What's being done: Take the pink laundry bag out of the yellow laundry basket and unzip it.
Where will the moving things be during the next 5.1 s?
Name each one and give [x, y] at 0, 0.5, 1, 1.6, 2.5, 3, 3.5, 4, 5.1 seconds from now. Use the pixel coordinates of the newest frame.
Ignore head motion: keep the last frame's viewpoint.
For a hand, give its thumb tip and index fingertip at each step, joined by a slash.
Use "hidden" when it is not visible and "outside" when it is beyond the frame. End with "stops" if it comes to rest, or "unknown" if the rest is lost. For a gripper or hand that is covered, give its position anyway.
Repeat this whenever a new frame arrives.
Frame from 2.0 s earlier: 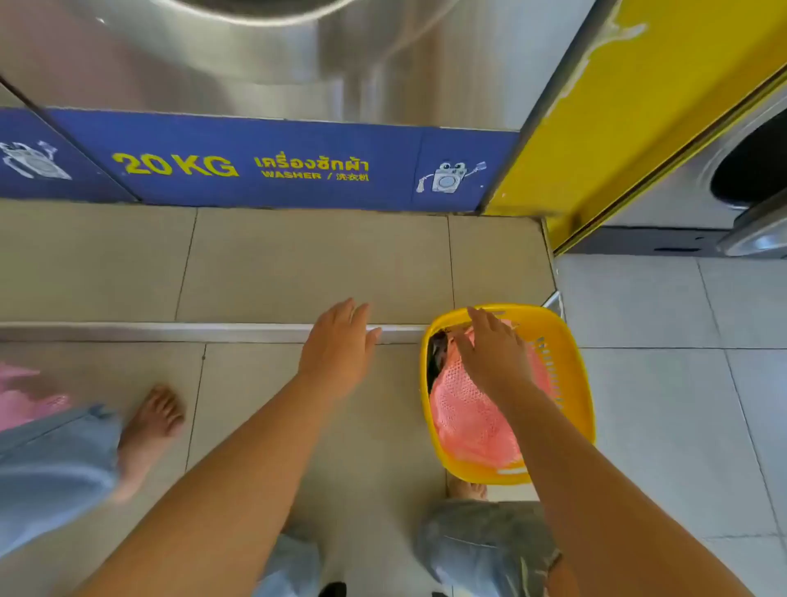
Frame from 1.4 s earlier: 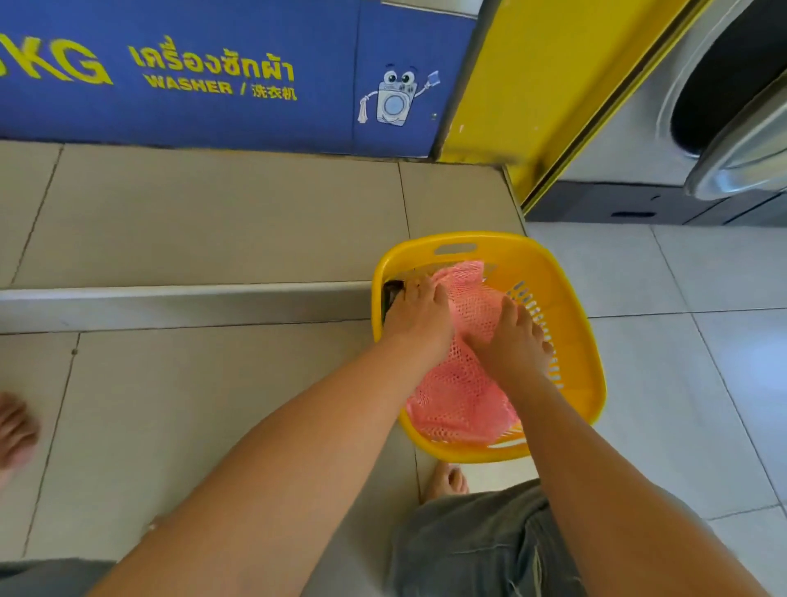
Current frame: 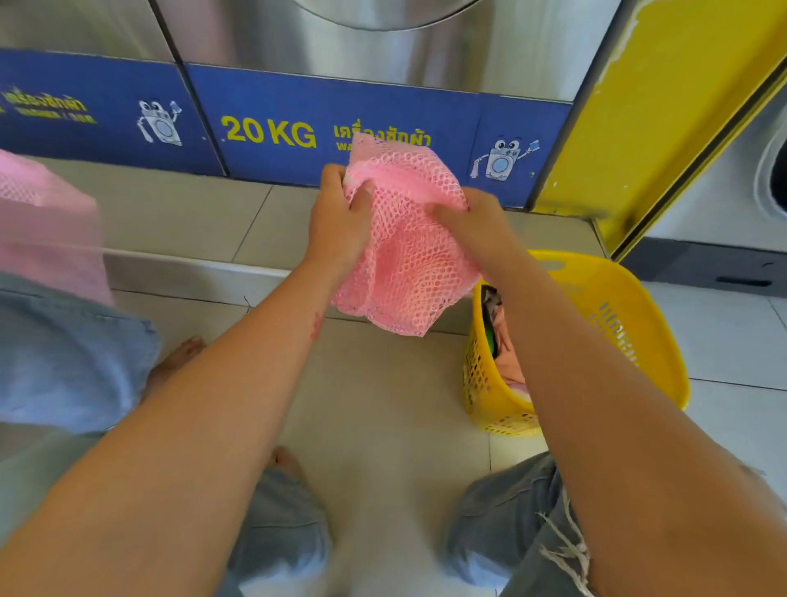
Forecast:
pink mesh laundry bag: [403, 240] [366, 320] [357, 332] [363, 340] [364, 341] [343, 325] [336, 322] [326, 377] [350, 363]
left hand: [366, 179]/[357, 182] [353, 292]/[343, 282] [365, 306]/[357, 287] [358, 290]/[352, 296] [365, 307]/[364, 299] [277, 304]/[271, 302] [273, 312]/[269, 315] [361, 343]/[357, 345] [339, 318]/[345, 320]
right hand: [430, 203]/[428, 210] [414, 297]/[412, 307] [366, 293]/[368, 302] [387, 302]/[384, 309] [384, 306]/[382, 310] [434, 299]/[430, 304] [432, 277]/[427, 282] [380, 321]/[378, 356] [390, 328]/[379, 328]

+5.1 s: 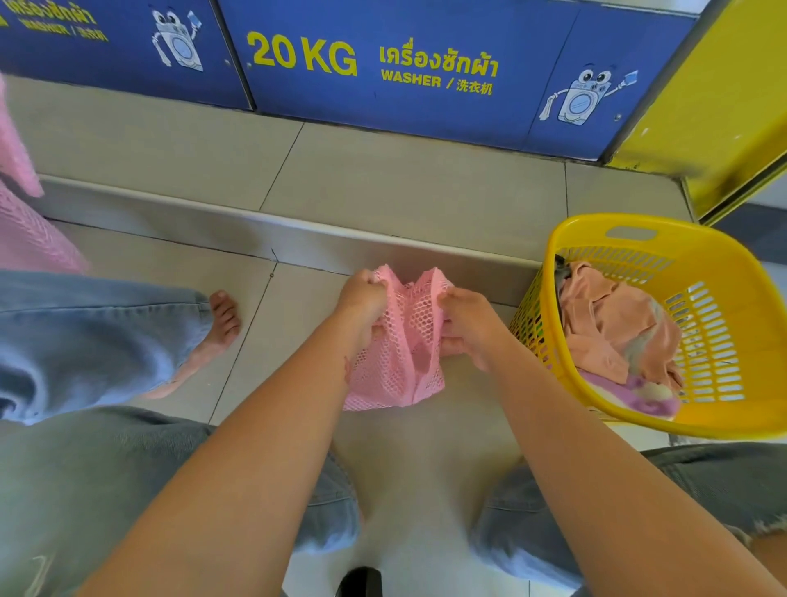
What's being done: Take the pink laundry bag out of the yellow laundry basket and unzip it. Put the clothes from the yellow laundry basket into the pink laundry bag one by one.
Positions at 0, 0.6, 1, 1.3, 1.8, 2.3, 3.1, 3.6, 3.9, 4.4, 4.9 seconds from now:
pink mesh laundry bag: [400, 342] [387, 325] [393, 339] [396, 344] [388, 314] [427, 317] [457, 320] [451, 319] [446, 317] [434, 312] [410, 298]
peach garment with grey stripe: [617, 326] [617, 326] [617, 326] [617, 326] [617, 326] [617, 326] [606, 326] [600, 319] [616, 283] [648, 172] [536, 297]
left hand: [382, 284]/[389, 287] [357, 234]/[339, 184] [378, 265]/[367, 271] [357, 323]/[337, 317] [373, 250]/[375, 246] [435, 215]/[433, 226] [463, 239]/[458, 241] [460, 225]/[455, 225] [451, 209]/[455, 214] [437, 185]/[437, 186] [450, 172]/[455, 174]
right hand: [440, 299]/[426, 297] [495, 286]/[486, 283] [498, 283]/[489, 277] [498, 281]/[491, 275] [520, 282]/[516, 261] [595, 263]/[624, 231] [559, 337]/[600, 288] [599, 312]/[621, 298] [640, 248]/[654, 258] [765, 119]/[734, 112] [432, 290]/[428, 265]

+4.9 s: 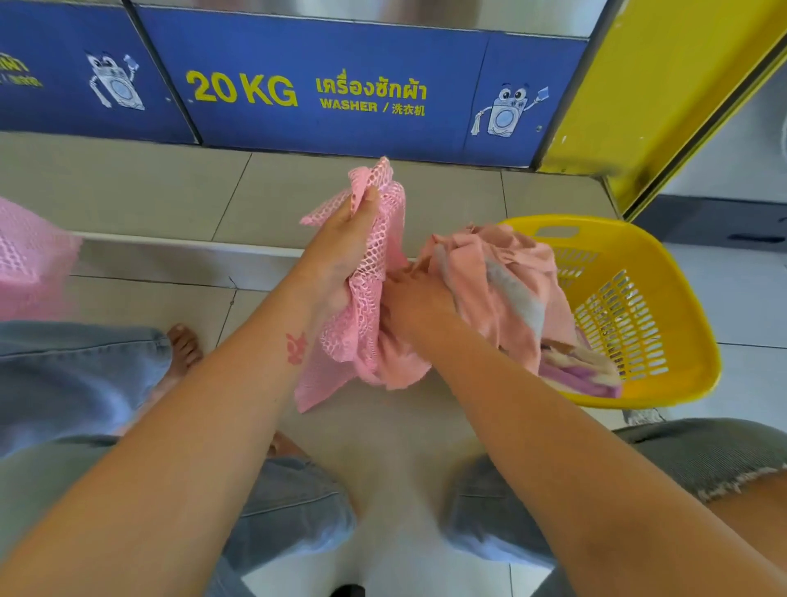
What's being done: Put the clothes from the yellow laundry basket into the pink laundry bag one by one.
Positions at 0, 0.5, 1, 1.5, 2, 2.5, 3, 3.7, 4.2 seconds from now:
pink mesh laundry bag: [357, 308] [375, 305] [360, 315] [352, 282] [333, 309] [301, 329] [299, 336] [342, 330] [334, 315]
peach garment with grey stripe: [480, 295] [455, 323] [438, 297] [388, 323] [389, 303] [366, 328] [349, 343] [370, 319] [360, 343]
left hand: [377, 188]/[386, 189] [386, 190]/[395, 187] [391, 208]/[404, 208] [395, 211]/[409, 210] [333, 236]/[350, 241] [288, 275]/[292, 272] [275, 279]/[274, 279] [307, 261]/[325, 269] [277, 230]/[298, 239]
right hand: [381, 299]/[377, 276] [450, 297]/[497, 212] [434, 239]/[456, 222] [390, 252]/[416, 272] [377, 257]/[404, 250] [301, 342]/[304, 325] [352, 342]/[370, 280] [375, 289]/[378, 273] [348, 345]/[342, 327]

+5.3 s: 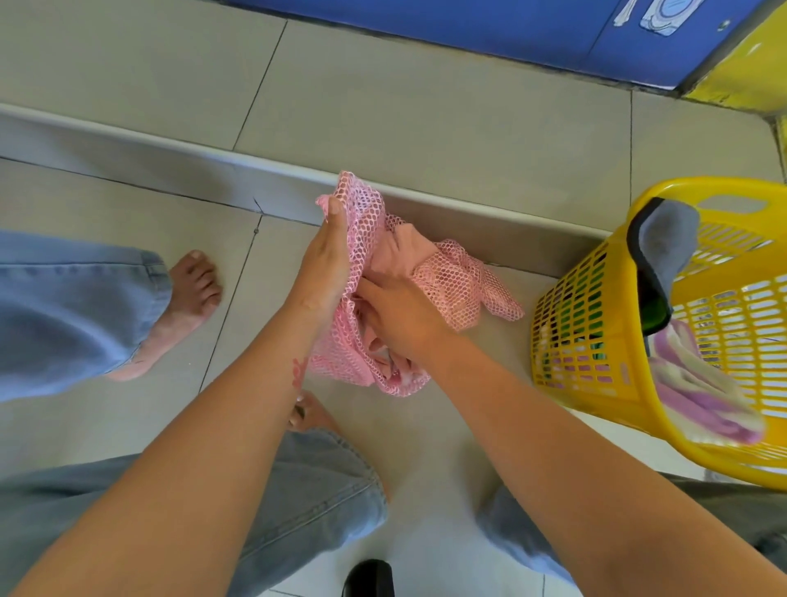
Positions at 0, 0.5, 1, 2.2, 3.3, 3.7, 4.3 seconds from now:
pink mesh laundry bag: [400, 295] [389, 273] [409, 286] [456, 324] [462, 317] [429, 325] [416, 304]
peach garment with grey stripe: [406, 295] [420, 299] [419, 299] [476, 341] stops
grey and green cloth: [662, 256] [662, 256] [662, 256] [645, 276] [723, 229] [509, 273] [391, 291]
left hand: [337, 193]/[349, 193] [306, 122]/[330, 142] [350, 163]/[361, 173] [432, 193]/[418, 188] [427, 185]/[410, 185] [367, 176]/[378, 176] [338, 172]/[366, 177]
right hand: [362, 304]/[353, 297] [431, 323]/[435, 297] [423, 305]/[414, 290] [615, 275]/[629, 277] [746, 240]/[741, 225] [523, 245]/[510, 249] [383, 334]/[377, 299]

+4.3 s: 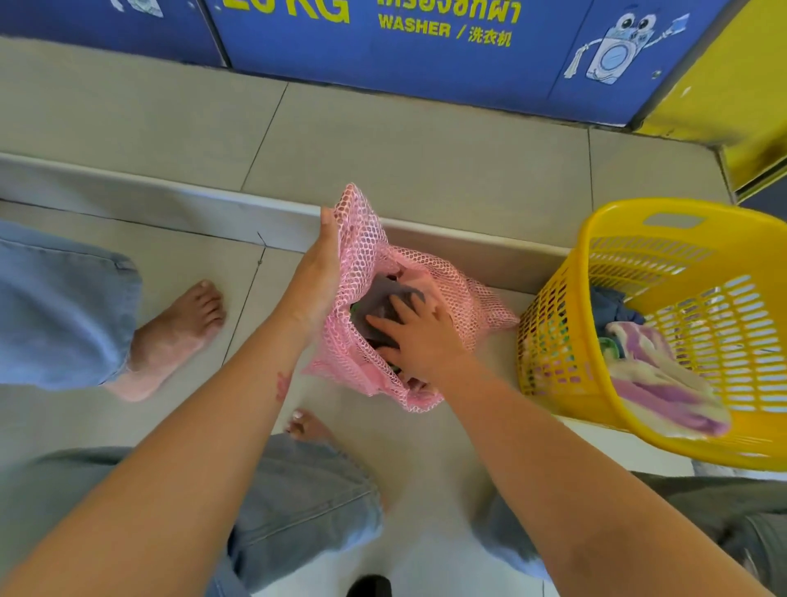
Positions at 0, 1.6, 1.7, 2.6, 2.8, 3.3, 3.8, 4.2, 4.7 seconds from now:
pink mesh laundry bag: [400, 314] [457, 336] [456, 334] [400, 339] [395, 326] [408, 302] [421, 313] [427, 313] [429, 331]
grey and green cloth: [381, 308] [418, 331] [418, 331] [418, 331] hidden hidden hidden hidden hidden
purple and white striped towel: [662, 384] hidden [615, 337] [412, 299] [395, 277] [433, 289] [419, 305] [416, 300] [448, 312]
left hand: [328, 204]/[353, 208] [436, 222]/[420, 218] [428, 221]/[412, 219] [351, 207]/[385, 223] [319, 218]/[340, 209] [360, 205]/[369, 194] [351, 228]/[356, 219] [370, 223]/[369, 211] [384, 244]/[380, 233]

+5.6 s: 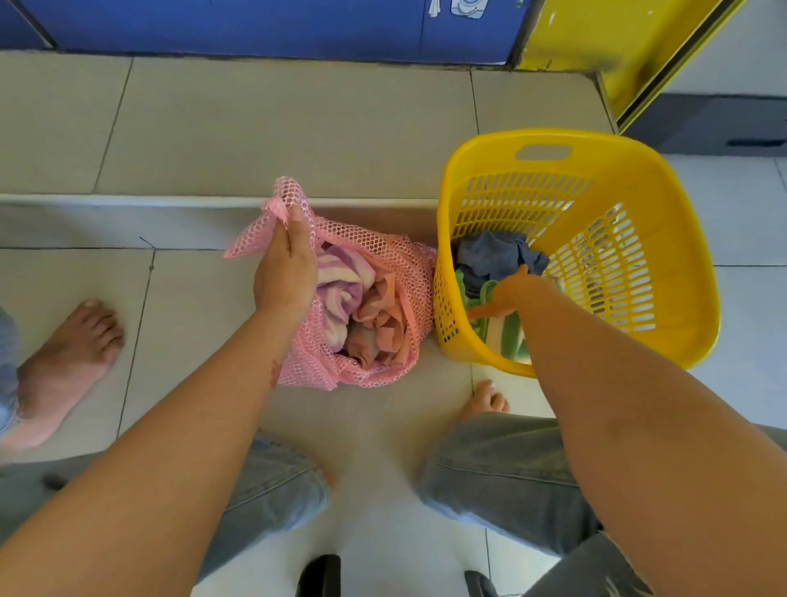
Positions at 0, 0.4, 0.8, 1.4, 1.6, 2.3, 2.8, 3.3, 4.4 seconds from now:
pink mesh laundry bag: [350, 302] [353, 296] [343, 301] [329, 303] [313, 315] [313, 299] [324, 308] [340, 309] [353, 298]
green and white striped towel: [507, 322] [495, 321] [494, 289] [381, 136] [330, 265] [329, 299] [319, 300] [329, 295] [329, 295]
dark blue-grey garment: [496, 257] [496, 257] [496, 257] [496, 257] [496, 257] [496, 257] [496, 257] [496, 257] [480, 269]
left hand: [292, 208]/[291, 204] [283, 204]/[280, 198] [264, 209]/[264, 204] [217, 202]/[230, 189] [198, 191]/[246, 192] [248, 227]/[264, 217] [256, 243]/[258, 235] [282, 233]/[279, 223] [299, 217]/[301, 214]
right hand: [462, 307]/[500, 284] [485, 310]/[517, 279] [514, 261]/[527, 241] [442, 70]/[447, 23] [351, 218]/[363, 179] [316, 316]/[305, 270] [298, 282]/[323, 232] [478, 213]/[508, 191] [496, 244]/[501, 228]

